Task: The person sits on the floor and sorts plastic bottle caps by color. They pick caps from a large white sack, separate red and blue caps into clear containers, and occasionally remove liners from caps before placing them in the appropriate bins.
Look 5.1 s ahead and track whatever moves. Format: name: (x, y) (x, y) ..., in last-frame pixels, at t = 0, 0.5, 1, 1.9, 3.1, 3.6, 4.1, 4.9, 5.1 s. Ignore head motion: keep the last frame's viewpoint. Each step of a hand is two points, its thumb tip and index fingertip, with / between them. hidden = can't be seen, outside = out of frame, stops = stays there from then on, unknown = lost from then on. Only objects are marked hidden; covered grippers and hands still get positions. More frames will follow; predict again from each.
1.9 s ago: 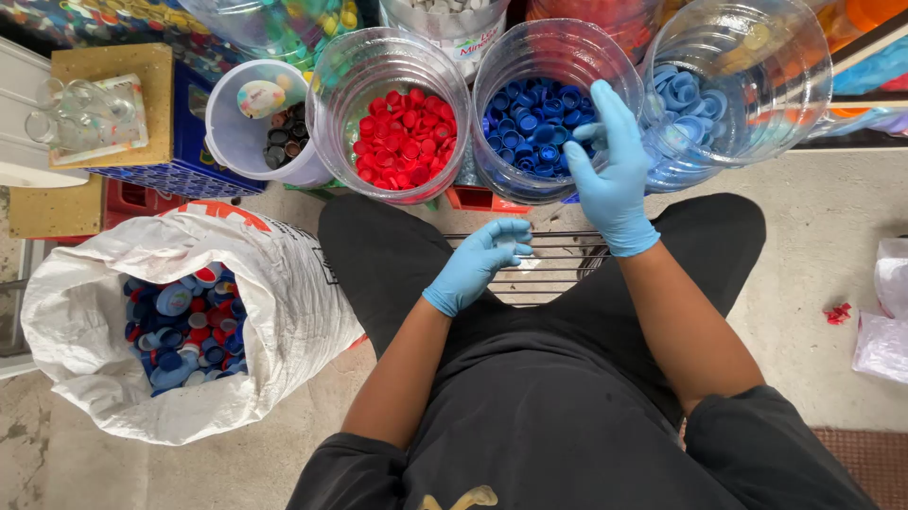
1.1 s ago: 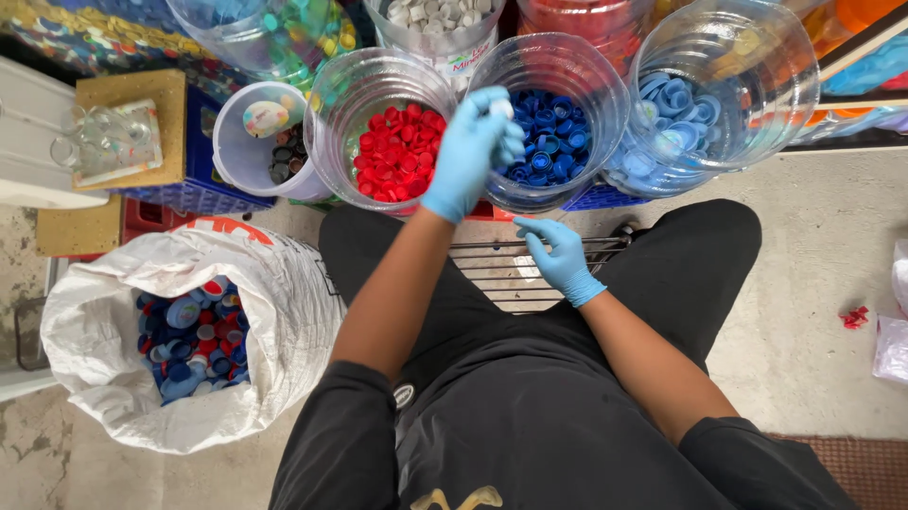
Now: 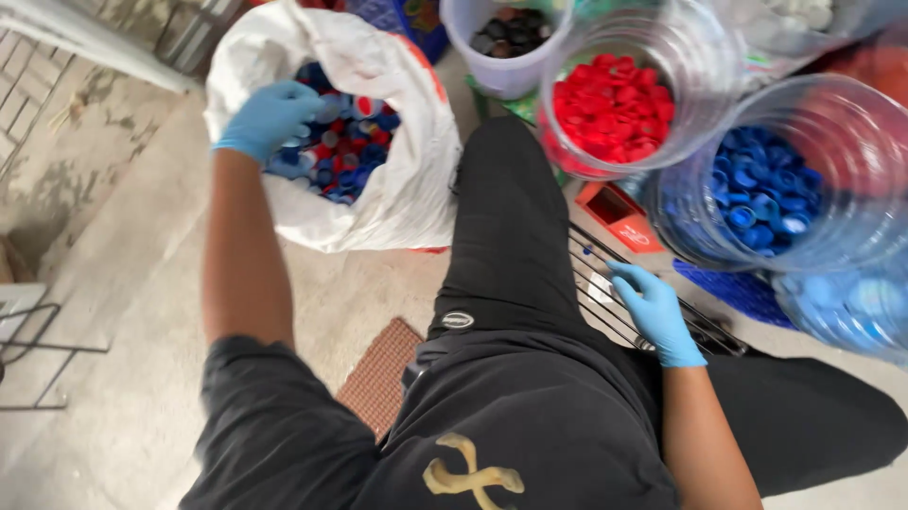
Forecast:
handful of mixed bottle caps: hidden hidden hidden (302, 120) (820, 130) (829, 131) (818, 131) (701, 182) (659, 182)
red bottle cap: hidden hidden hidden (298, 107) (829, 107) (846, 120) (835, 118) (699, 187) (661, 179)
left hand: (326, 106)/(319, 109) (365, 112)/(337, 90) (366, 152)/(365, 131) (326, 117)/(321, 113) (828, 143)/(824, 143) (843, 147)/(837, 156) (850, 153)/(823, 151) (707, 219)/(717, 205) (666, 203)/(674, 198)
right hand: (616, 282)/(607, 265) (604, 291)/(598, 278) (595, 290)/(591, 277) (608, 297)/(602, 279) (622, 279)/(616, 269) (624, 278)/(617, 266) (624, 278)/(618, 267) (712, 203)/(735, 183) (662, 188)/(680, 171)

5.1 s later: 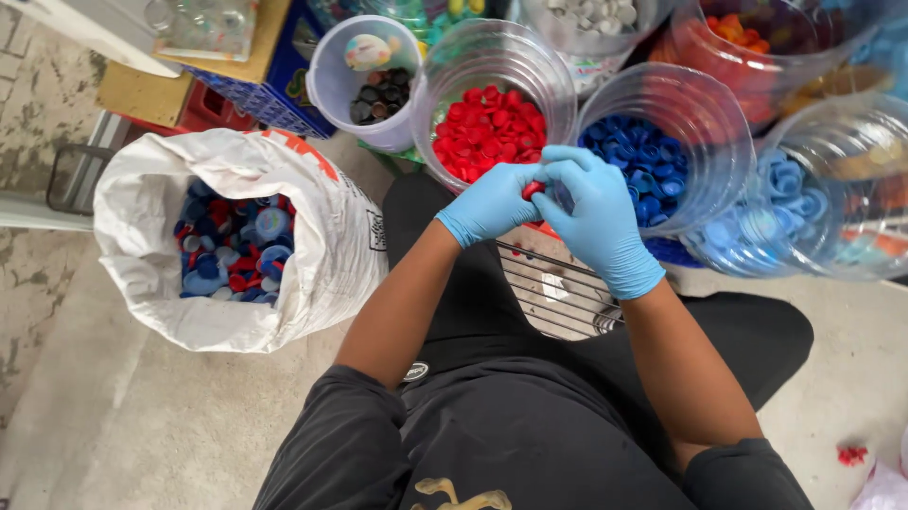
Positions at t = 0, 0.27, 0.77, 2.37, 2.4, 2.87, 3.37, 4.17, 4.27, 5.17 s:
handful of mixed bottle caps: (533, 191) (505, 197) (478, 191) (465, 211) (464, 209) (462, 183) (500, 192) (524, 208) (521, 206) (465, 193)
red bottle cap: (532, 190) (505, 197) (495, 166) hidden hidden hidden hidden hidden hidden hidden
left hand: (546, 207)/(550, 202) (519, 210)/(521, 199) (505, 204)/(498, 197) (491, 224)/(483, 215) (491, 222)/(483, 214) (497, 199)/(488, 186) (531, 216)/(528, 196) (551, 169)/(536, 173) (547, 161)/(534, 169) (451, 138)/(476, 152)
right hand: (535, 197)/(541, 180) (511, 202)/(519, 190) (490, 175)/(503, 170) unknown

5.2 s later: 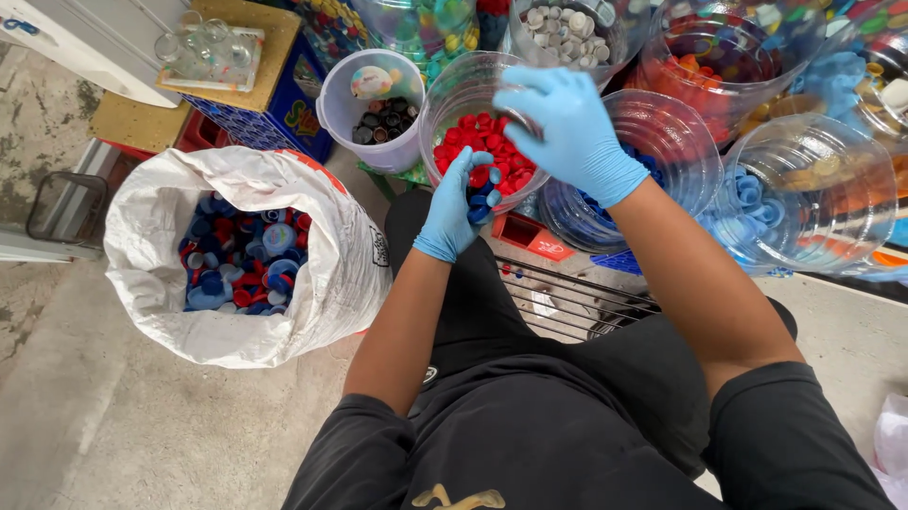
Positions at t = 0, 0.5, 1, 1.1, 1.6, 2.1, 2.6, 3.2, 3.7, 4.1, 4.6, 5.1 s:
handful of mixed bottle caps: (481, 197) (486, 198) (488, 206) (491, 202) (500, 201) (525, 187) (548, 194) (559, 191) hidden hidden hidden hidden
red bottle cap: (480, 176) (486, 180) (492, 100) (489, 65) hidden hidden hidden hidden hidden hidden hidden hidden
dark blue bottle cap: hidden hidden hidden hidden (503, 206) (544, 188) (569, 191) (606, 186) (637, 161) (653, 162) (679, 175) (669, 176)
left hand: (469, 145)/(490, 159) (477, 146)/(509, 157) (470, 148)/(511, 154) (470, 146)/(512, 151) (480, 143)/(512, 143) (521, 157)/(540, 149) (556, 168)/(563, 154) (561, 171)/(570, 161) (578, 175)/(577, 157) (600, 162)/(605, 149) (685, 182)/(682, 158) (665, 173)/(663, 166)
right hand: (504, 136)/(495, 113) (497, 170)/(497, 158) (502, 122)/(494, 96) (503, 122)/(492, 73) (498, 222)/(500, 190) (535, 203)/(541, 177) (566, 198)/(572, 178) (598, 185)/(604, 174) (639, 163)/(645, 146) (655, 160)/(663, 148) (683, 174)/(695, 163) (669, 184)/(682, 162)

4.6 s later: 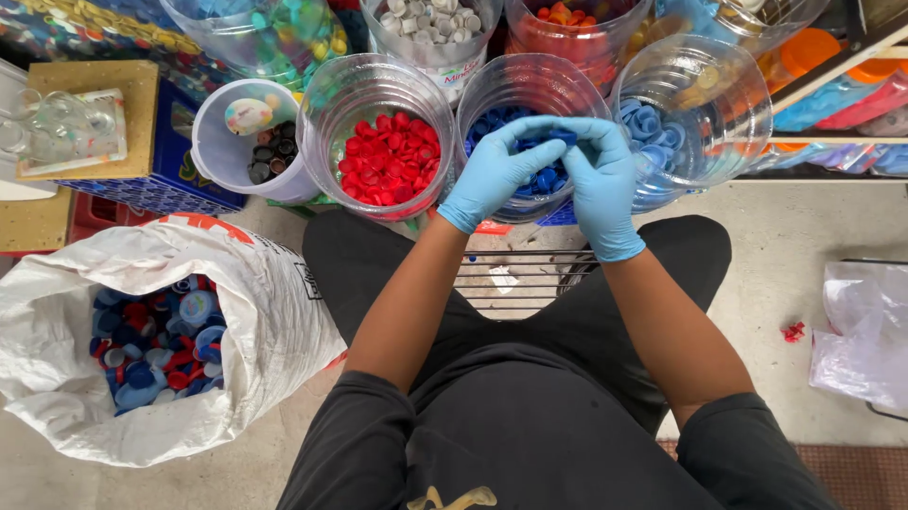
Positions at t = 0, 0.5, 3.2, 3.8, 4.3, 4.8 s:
handful of blue and red bottle caps: hidden hidden hidden hidden (166, 319) (93, 324)
left hand: (568, 143)/(562, 118) (549, 137)/(548, 130) (250, 314)/(232, 297) (235, 329)/(197, 304) (189, 325)/(176, 306) (143, 312)/(105, 305)
right hand: (562, 137)/(567, 123) (554, 148)/(558, 124) outside (376, 264)/(355, 262) (449, 263)/(441, 264) (450, 259)/(441, 257)

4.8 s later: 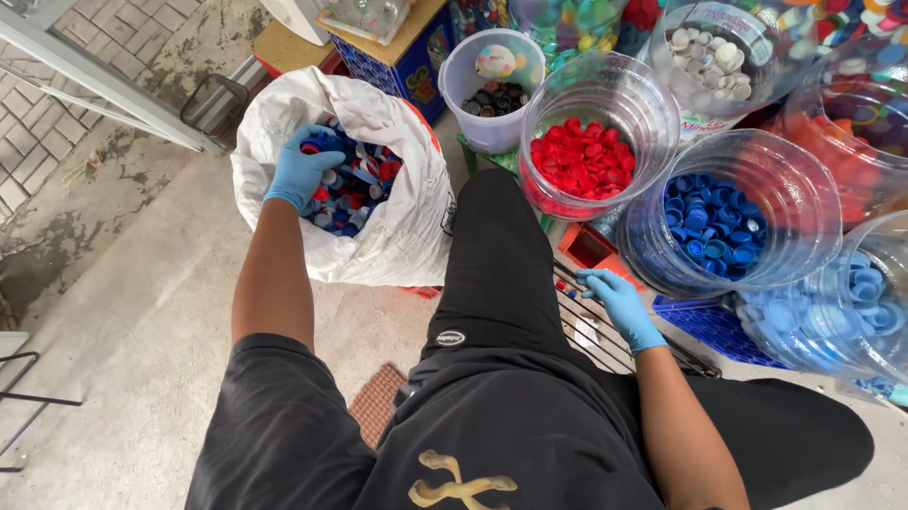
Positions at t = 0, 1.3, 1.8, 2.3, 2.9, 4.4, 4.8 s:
handful of blue and red bottle caps: (319, 143) (311, 135) (310, 136) (338, 126) (750, 144) (818, 132) (749, 72)
left hand: (351, 157)/(334, 135) (338, 142)/(318, 121) (336, 142)/(318, 124) (366, 136)/(357, 113) (738, 166)/(779, 147) (817, 169)/(841, 140) (764, 102)/(774, 75)
right hand: (586, 278)/(578, 272) (578, 288)/(571, 280) (578, 290)/(571, 280) (573, 294)/(567, 285) (586, 300)/(581, 290) (606, 277)/(592, 263) (609, 280)/(599, 269)

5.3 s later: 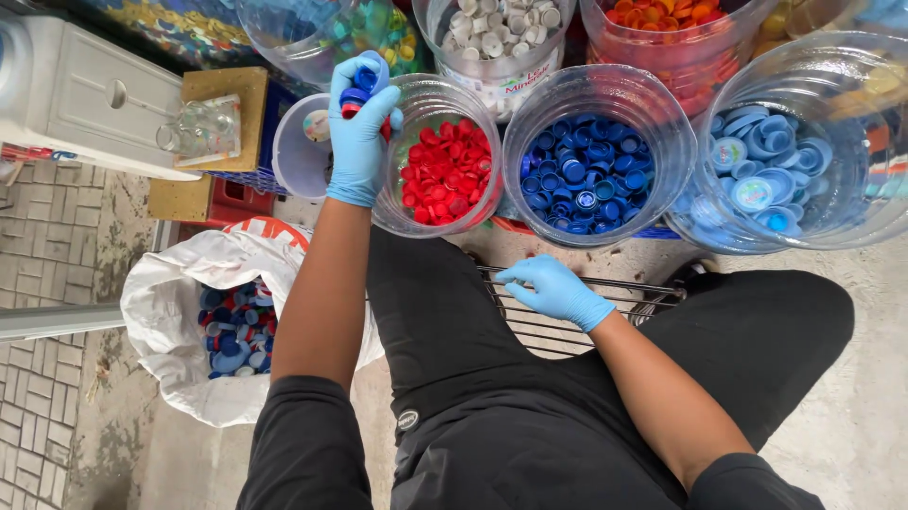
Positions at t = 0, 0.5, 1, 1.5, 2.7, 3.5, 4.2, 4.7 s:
handful of blue and red bottle caps: (362, 92) (361, 89) (362, 94) (373, 137) (341, 192) (369, 183) (401, 174) (412, 174)
left hand: (395, 92)/(372, 74) (387, 86)/(370, 71) (388, 93)/(370, 78) (403, 148)/(391, 131) (366, 195)/(350, 175) (396, 180)/(374, 160) (419, 175)/(408, 170) (437, 178)/(419, 166)
right hand: (507, 285)/(495, 279) (509, 285)/(500, 279) (509, 286)/(499, 279) (495, 288)/(482, 281) (447, 205)/(450, 200) (411, 186)/(400, 177) (634, 34)/(609, 40) (527, 172)/(521, 132)

